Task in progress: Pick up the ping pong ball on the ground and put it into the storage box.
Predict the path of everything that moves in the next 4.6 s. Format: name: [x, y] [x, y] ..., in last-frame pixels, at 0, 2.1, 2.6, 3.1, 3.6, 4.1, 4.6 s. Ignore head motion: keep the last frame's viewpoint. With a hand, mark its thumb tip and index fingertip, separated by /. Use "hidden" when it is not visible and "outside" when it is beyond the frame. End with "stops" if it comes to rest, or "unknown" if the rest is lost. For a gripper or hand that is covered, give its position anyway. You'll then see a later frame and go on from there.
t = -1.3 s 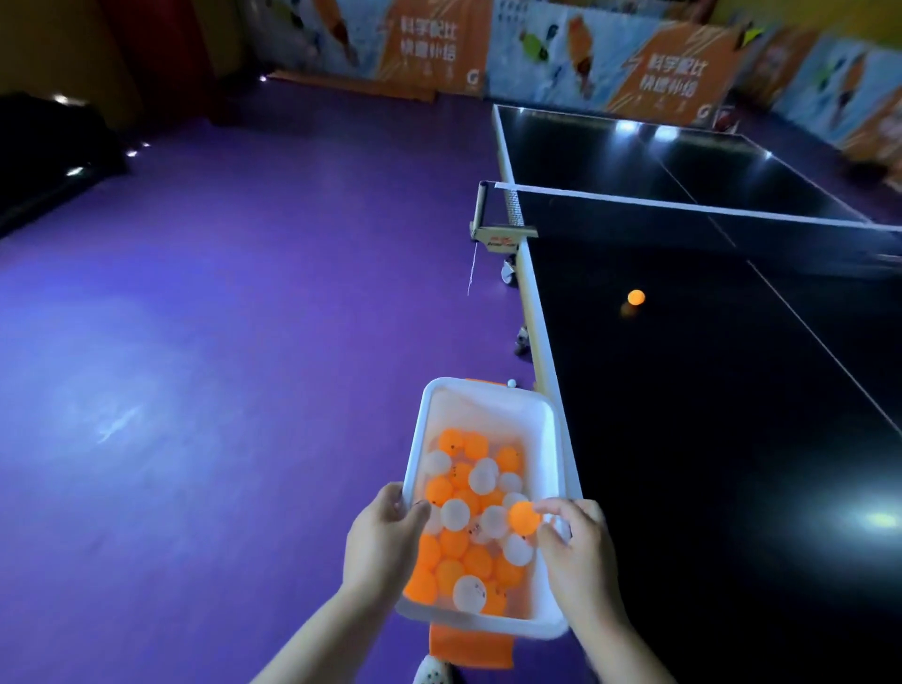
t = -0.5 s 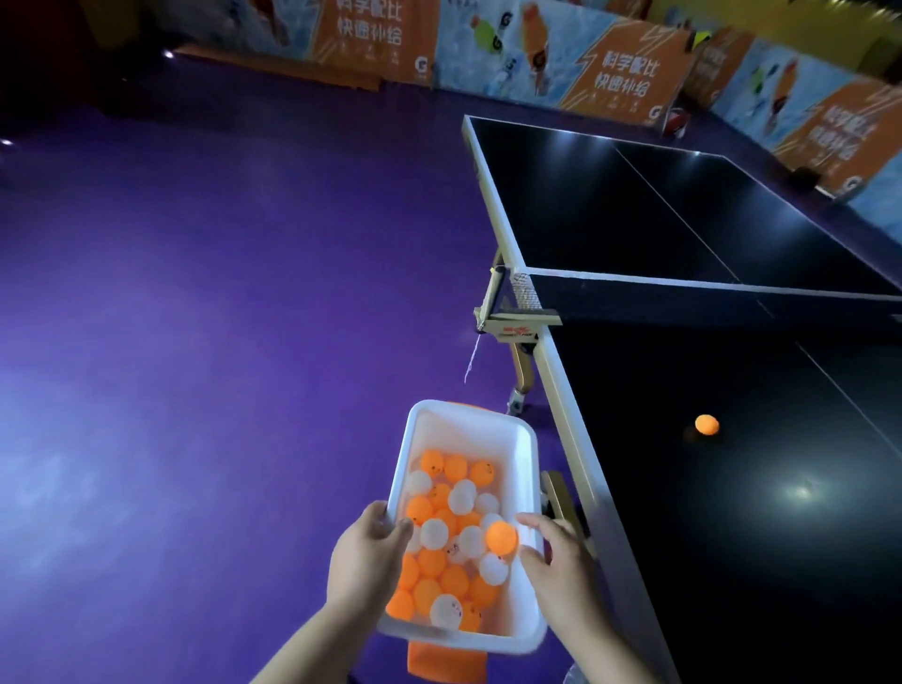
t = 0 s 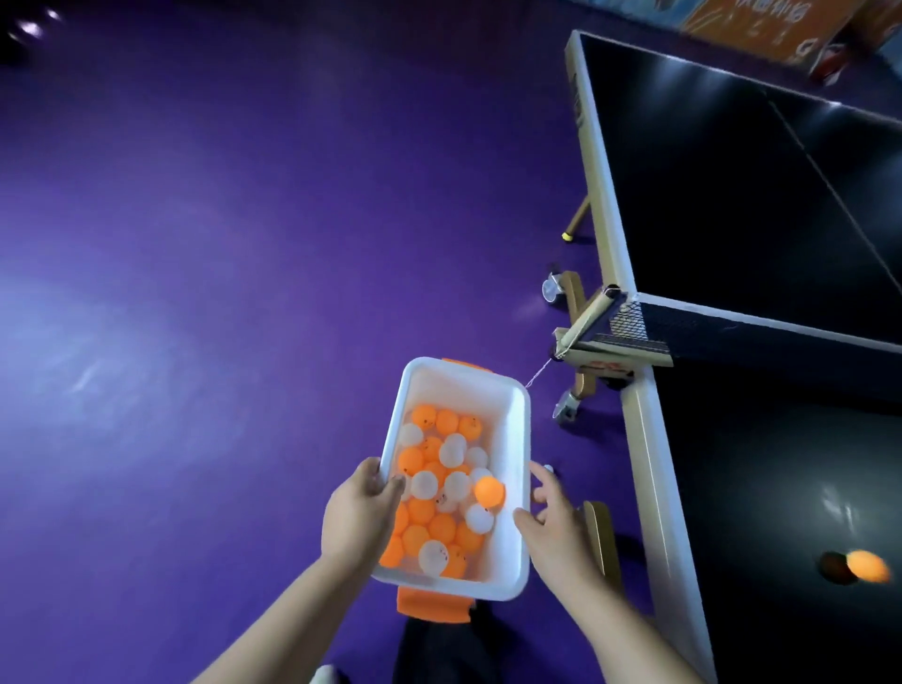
white storage box with orange latches: [454, 479] [491, 453] [458, 436] [392, 424] [363, 387] [480, 349] [794, 448]
left hand: [397, 472]/[388, 486] [470, 448]/[466, 454] [439, 434]/[435, 440] [369, 432]/[366, 439] [319, 392]/[313, 410] [412, 332]/[379, 352] [730, 391]/[713, 396]
right hand: [515, 511]/[524, 464] [527, 486]/[536, 474] [484, 446]/[483, 426] [430, 418]/[422, 401] [424, 378]/[414, 352] [568, 357]/[571, 295] [873, 501]/outside

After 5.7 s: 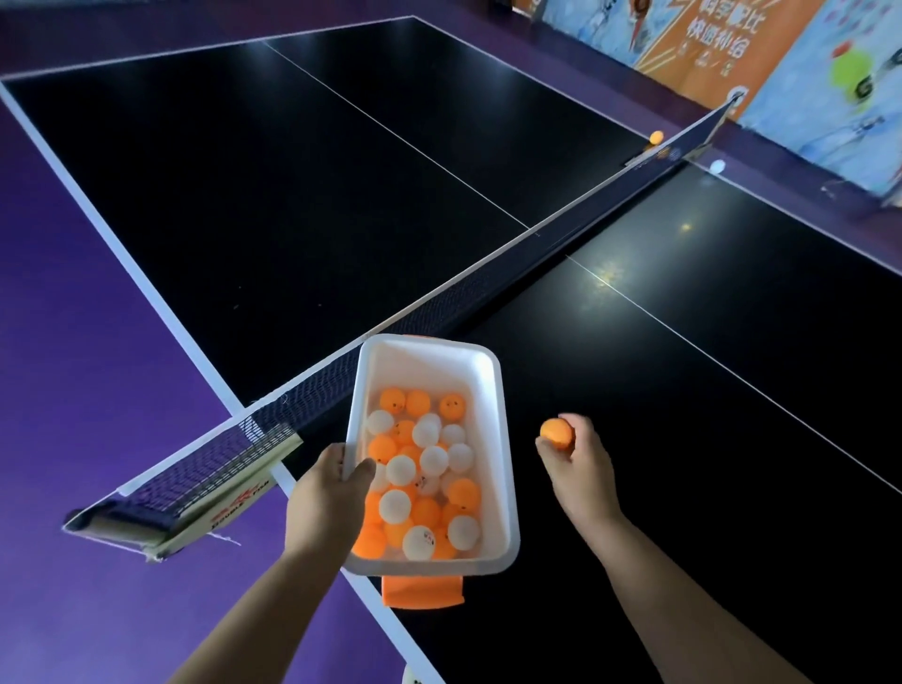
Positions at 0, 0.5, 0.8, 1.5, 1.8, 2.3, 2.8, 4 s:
white storage box with orange latches: [430, 458] [417, 498] [332, 580] outside outside outside outside outside
orange ping pong ball: [557, 433] [453, 508] [362, 631] outside outside outside outside outside
left hand: [368, 457]/[364, 473] [348, 479]/[338, 497] [243, 550]/[240, 551] outside outside outside outside outside
right hand: [541, 438]/[556, 420] [505, 494]/[538, 444] [410, 628]/[457, 588] outside outside outside outside outside

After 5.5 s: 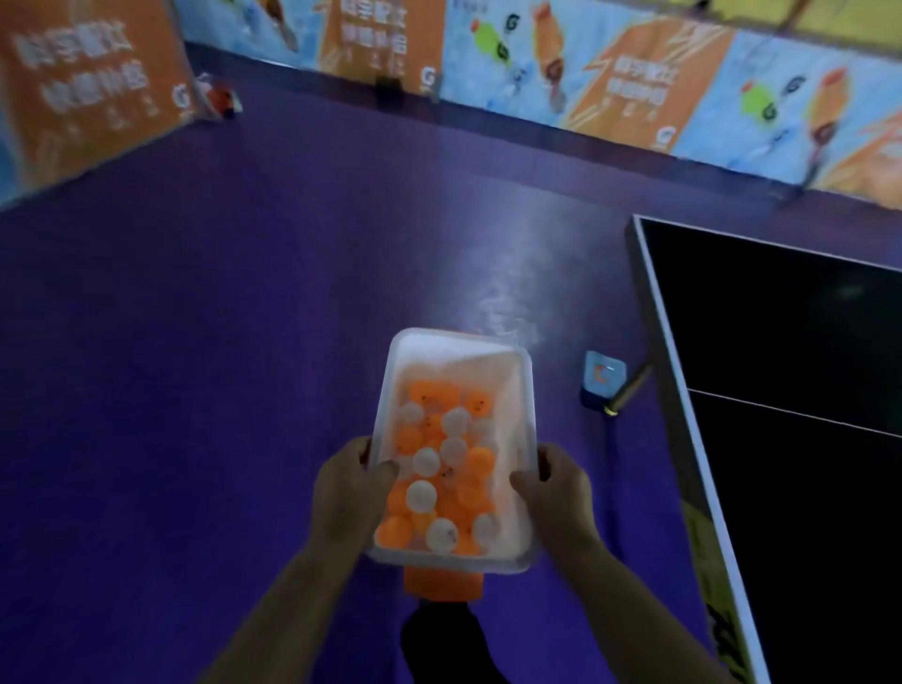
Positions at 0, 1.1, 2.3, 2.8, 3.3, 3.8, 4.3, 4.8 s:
white storage box with orange latches: [455, 451] [537, 167] [650, 111] [710, 127] [802, 139] [881, 158] outside outside
left hand: [391, 453]/[391, 444] [512, 157]/[516, 153] [637, 105]/[630, 107] [702, 122]/[694, 117] [791, 132]/[788, 125] [876, 151]/[872, 148] outside outside
right hand: [517, 477]/[521, 465] [557, 187]/[561, 180] [661, 121]/[664, 116] [713, 137]/[715, 135] [802, 151]/[806, 152] [875, 170]/[877, 169] outside outside

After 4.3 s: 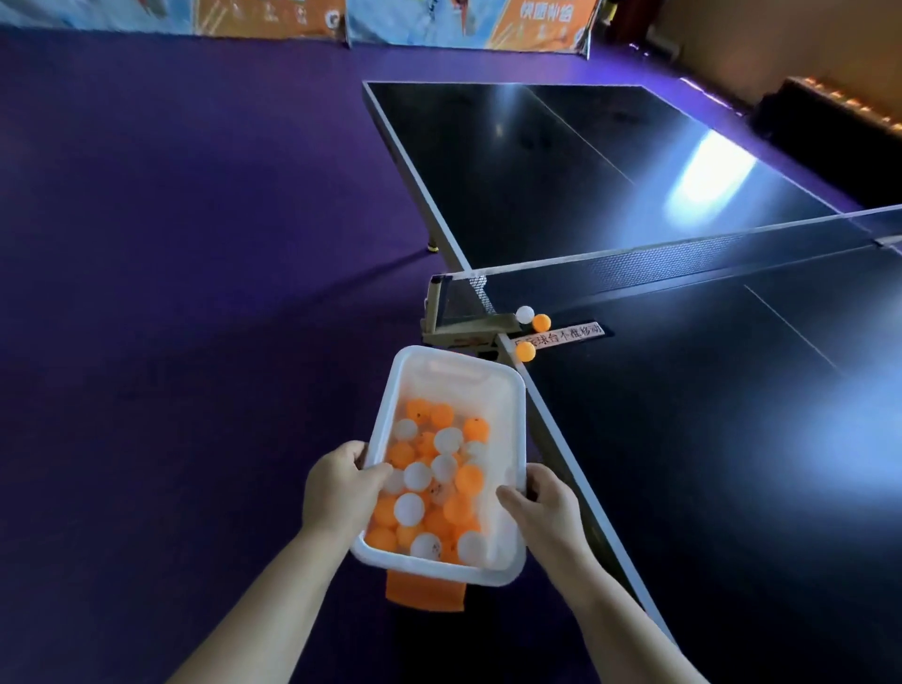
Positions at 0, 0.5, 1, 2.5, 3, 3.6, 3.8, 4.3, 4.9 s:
white storage box with orange latches: [445, 467] [465, 377] [467, 370] [472, 365] [470, 366] [406, 374] [361, 366] [308, 308] [361, 223]
orange ping pong ball: [524, 351] [525, 349] [544, 346] [488, 348] [487, 350] [447, 359] [405, 350] hidden hidden
white ping pong ball: [524, 315] [524, 315] [524, 315] [524, 312] [545, 296] hidden hidden hidden hidden
left hand: [384, 469]/[372, 481] [420, 375]/[418, 382] [423, 369]/[414, 370] [432, 354]/[434, 353] [427, 358]/[431, 356] [372, 356]/[378, 354] [323, 352]/[331, 348] [264, 309]/[266, 309] [333, 222]/[329, 227]
right hand: [501, 490]/[506, 490] [537, 348]/[527, 328] [532, 335]/[536, 320] [517, 303]/[532, 301] [536, 295]/[541, 287] [474, 300]/[464, 304] [435, 293]/[425, 294] [420, 241]/[409, 239] [463, 250]/[480, 242]

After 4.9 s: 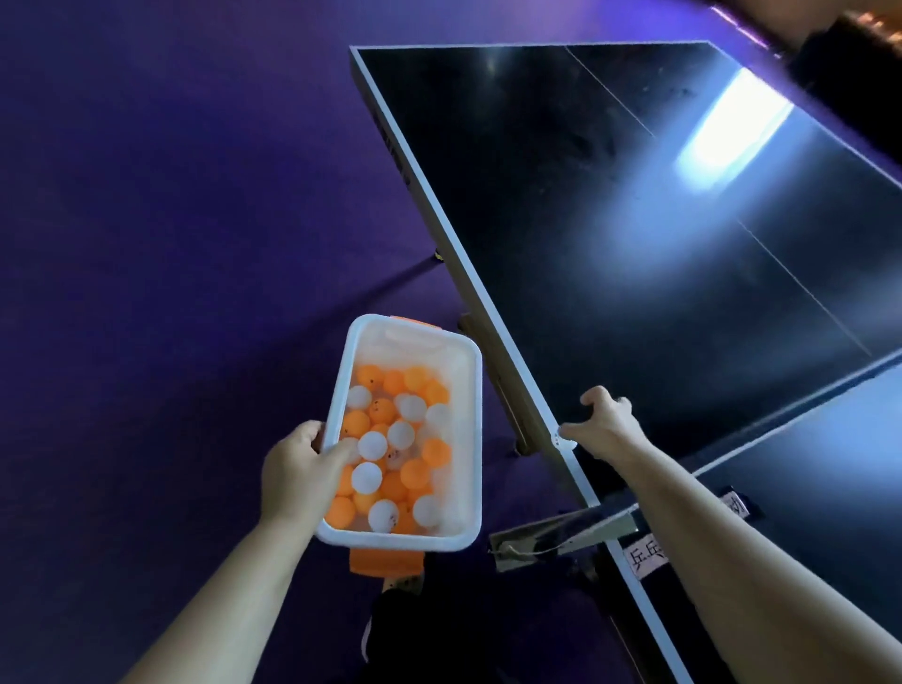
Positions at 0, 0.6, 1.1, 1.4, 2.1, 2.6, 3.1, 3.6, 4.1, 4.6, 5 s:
white storage box with orange latches: [403, 434] [435, 378] [418, 366] [398, 393] outside hidden hidden hidden hidden hidden hidden
white ping pong ball: [564, 440] [570, 412] hidden hidden hidden hidden hidden hidden hidden hidden hidden
left hand: [353, 442]/[346, 451] [389, 377]/[389, 379] [364, 347]/[366, 345] [339, 348]/[338, 347] outside unknown
right hand: [561, 430]/[582, 401] [562, 408]/[565, 399] [501, 367]/[513, 357] [481, 499]/[536, 486] unknown

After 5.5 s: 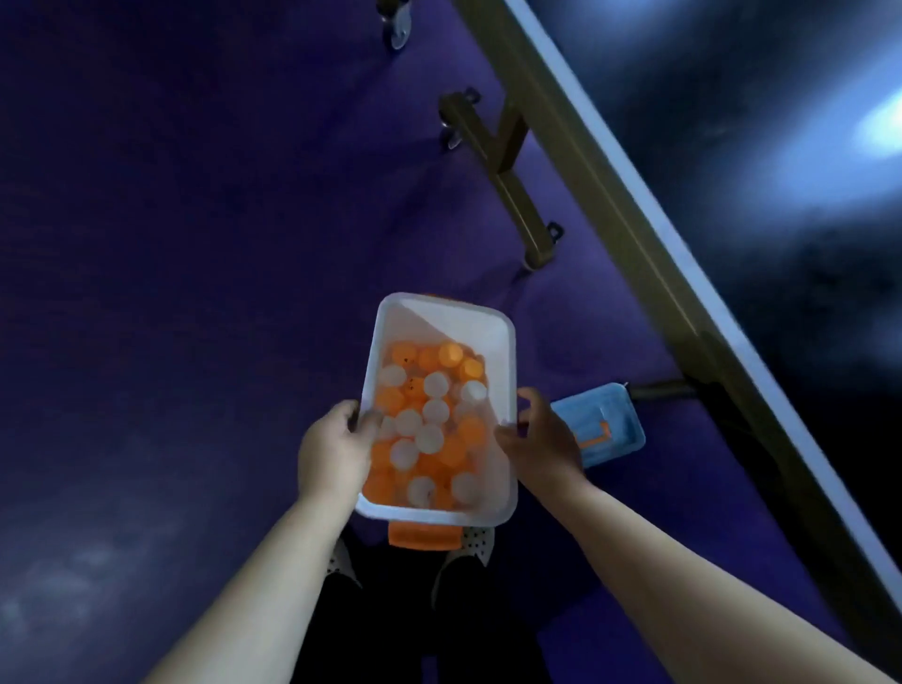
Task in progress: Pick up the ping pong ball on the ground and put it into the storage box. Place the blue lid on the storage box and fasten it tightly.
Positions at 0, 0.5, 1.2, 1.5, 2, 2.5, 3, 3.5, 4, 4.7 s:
white storage box with orange latches: [438, 412] [452, 399] [458, 393] [458, 393] [438, 397] [446, 407] [437, 387] stops
blue lid with orange handle: [596, 426] [596, 426] [587, 429] [578, 427] [494, 382] [460, 382] [447, 368] [450, 377] stops
left hand: [375, 400]/[378, 417] [417, 392]/[414, 406] [426, 379]/[424, 386] [426, 380]/[425, 389] [417, 380]/[420, 389] [422, 404]/[415, 405] [393, 379]/[385, 365] [410, 400]/[403, 397] stops
right hand: [498, 421]/[511, 390] [480, 413]/[494, 393] [527, 435]/[534, 428] [527, 432]/[532, 430] [458, 422]/[460, 416] [426, 437]/[426, 425] [483, 369]/[493, 346] [488, 363]/[490, 370] [489, 366]/[493, 357] [496, 370]/[506, 360]

